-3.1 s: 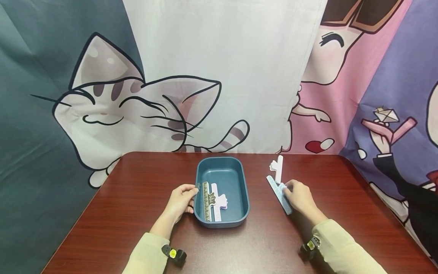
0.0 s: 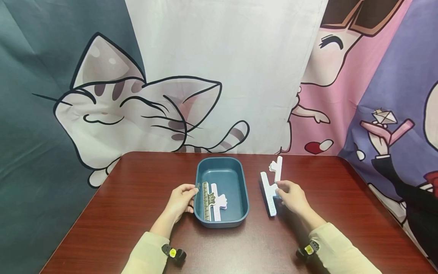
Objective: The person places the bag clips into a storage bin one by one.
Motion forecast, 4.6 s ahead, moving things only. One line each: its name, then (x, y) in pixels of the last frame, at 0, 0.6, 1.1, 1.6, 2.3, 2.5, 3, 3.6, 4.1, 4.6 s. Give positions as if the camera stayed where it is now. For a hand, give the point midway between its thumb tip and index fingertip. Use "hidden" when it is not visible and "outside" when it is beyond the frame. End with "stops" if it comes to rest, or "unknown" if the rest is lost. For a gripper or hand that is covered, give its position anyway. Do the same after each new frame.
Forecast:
light blue bag clip: (269, 193) (268, 193) (265, 193) (264, 193) (260, 193) (260, 193) (257, 192) (254, 192) (251, 191) (247, 190)
right hand: (277, 188) (274, 190) (272, 190) (270, 190) (267, 190) (266, 190) (263, 190) (260, 190) (257, 189) (254, 187)

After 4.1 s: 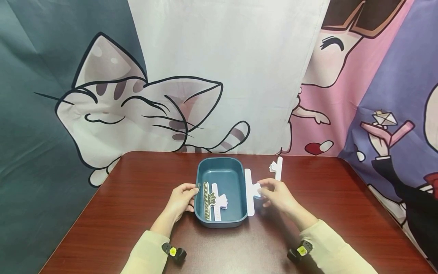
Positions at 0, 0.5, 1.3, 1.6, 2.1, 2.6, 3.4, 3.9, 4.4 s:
light blue bag clip: (251, 191) (248, 190) (242, 190) (240, 190) (238, 191) (235, 192) (231, 194) (229, 195) (229, 196)
right hand: (258, 189) (254, 187) (247, 187) (245, 187) (243, 187) (238, 188) (234, 188) (230, 189) (229, 190)

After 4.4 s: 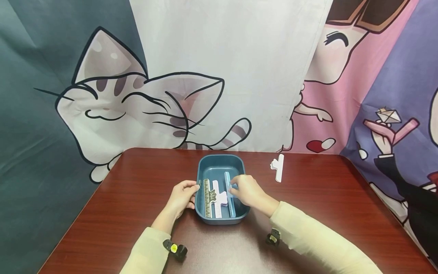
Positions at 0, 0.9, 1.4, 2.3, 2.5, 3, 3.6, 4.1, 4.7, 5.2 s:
right hand: (230, 188) (228, 187) (228, 189) (228, 197) (226, 193) (228, 183) (236, 180) (243, 179) (250, 179) (256, 178)

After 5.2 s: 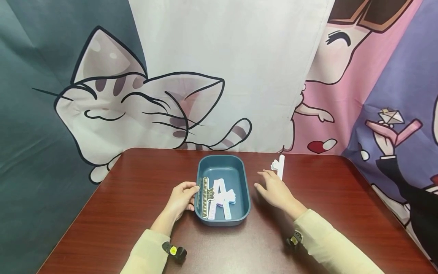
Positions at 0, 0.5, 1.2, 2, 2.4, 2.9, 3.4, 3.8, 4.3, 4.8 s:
right hand: (257, 179) (262, 177) (268, 175) (270, 172) (271, 171) (271, 171) (272, 166) (272, 167) (273, 170) (274, 174)

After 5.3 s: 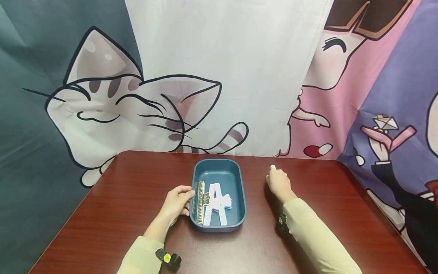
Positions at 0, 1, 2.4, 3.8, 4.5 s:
blue patterned bag clip with white back: (272, 170) (272, 173) (279, 185) (279, 184) (273, 184)
right hand: (271, 180) (269, 182) (276, 175) stops

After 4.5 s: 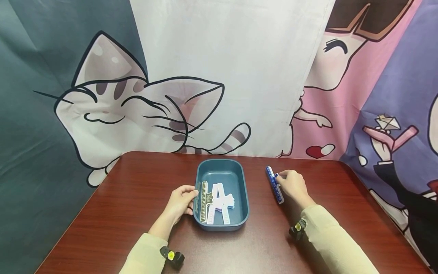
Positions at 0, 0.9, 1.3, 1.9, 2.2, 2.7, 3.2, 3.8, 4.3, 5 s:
blue patterned bag clip with white back: (276, 184) (272, 183) (270, 183) (270, 184) (268, 185) (266, 184) (264, 183) (260, 183) (257, 183) (252, 185)
right hand: (279, 176) (278, 177) (277, 178) (275, 179) (274, 179) (273, 179) (271, 178) (268, 178) (265, 178) (259, 180)

